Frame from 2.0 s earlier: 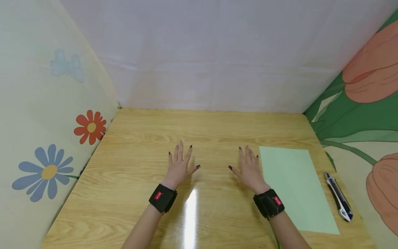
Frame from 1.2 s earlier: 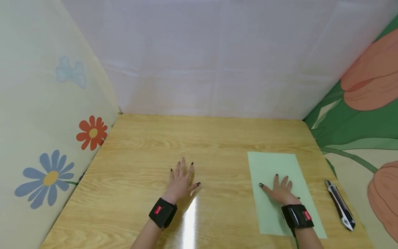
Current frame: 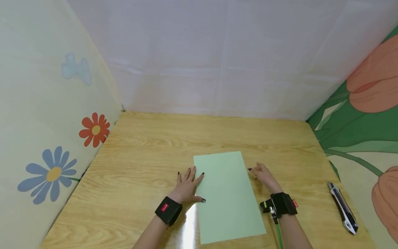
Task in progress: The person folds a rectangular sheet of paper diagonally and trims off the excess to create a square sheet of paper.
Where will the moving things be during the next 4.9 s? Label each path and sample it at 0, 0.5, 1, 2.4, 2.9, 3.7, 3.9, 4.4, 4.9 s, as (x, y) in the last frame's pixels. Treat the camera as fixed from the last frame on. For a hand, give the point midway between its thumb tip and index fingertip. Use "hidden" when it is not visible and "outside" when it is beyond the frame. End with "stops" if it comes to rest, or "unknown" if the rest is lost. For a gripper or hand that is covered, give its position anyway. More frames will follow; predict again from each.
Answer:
light green sheet of paper: (225, 194) (225, 194) (224, 194) (224, 195) (225, 194) (219, 197) stops
right hand: (249, 168) (240, 172) (233, 172) (228, 173) (223, 179) (213, 194) (212, 196) stops

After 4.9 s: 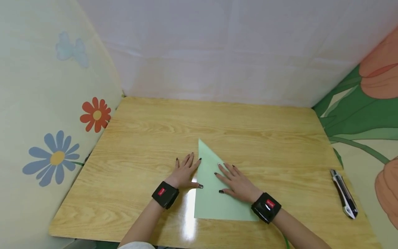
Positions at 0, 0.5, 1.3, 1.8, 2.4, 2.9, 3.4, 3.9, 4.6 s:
right hand: (213, 184) (217, 167) (197, 154) (197, 153) (195, 150) (194, 148) unknown

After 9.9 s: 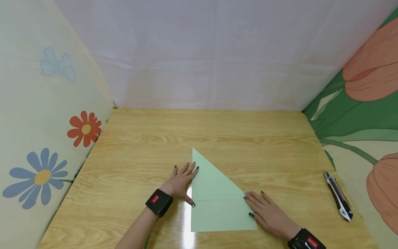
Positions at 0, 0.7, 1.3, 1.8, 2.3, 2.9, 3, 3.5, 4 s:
light green sheet of paper: (216, 195) (217, 195) (215, 197) (217, 168) (215, 165) (222, 175) (224, 177) (226, 190) (224, 200)
left hand: (190, 188) (190, 188) (203, 178) (195, 163) (193, 160) (187, 171) (186, 171) (185, 175) (181, 176)
right hand: (243, 208) (239, 197) (231, 188) unknown

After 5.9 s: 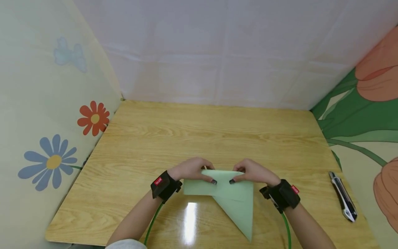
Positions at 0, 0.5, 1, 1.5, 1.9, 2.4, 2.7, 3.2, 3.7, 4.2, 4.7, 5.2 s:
left hand: (209, 180) (209, 179) (207, 176) (204, 175) (205, 174) (208, 170) (209, 171) (206, 170) (199, 173) (197, 169) (195, 167) (197, 171)
right hand: (228, 182) (221, 177) (221, 174) (222, 174) (219, 176) (218, 174) (215, 170) (221, 172) (229, 172) (229, 172) (230, 171) (226, 174)

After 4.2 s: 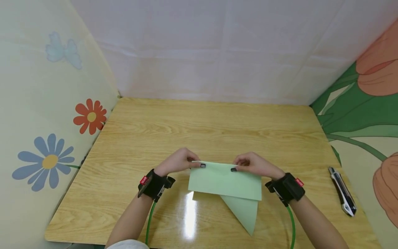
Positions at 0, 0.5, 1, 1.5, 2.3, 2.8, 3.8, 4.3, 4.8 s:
light green sheet of paper: (231, 187) (231, 186) (230, 188) (228, 188) (226, 188) (224, 185) (220, 180) (224, 175) (227, 173)
left hand: (196, 167) (194, 165) (196, 169) (200, 170) (209, 169) (206, 167) (201, 163) (193, 157) (190, 154)
right hand: (229, 169) (230, 169) (225, 171) (223, 172) (220, 170) (223, 168) (232, 162) (240, 160) (242, 161)

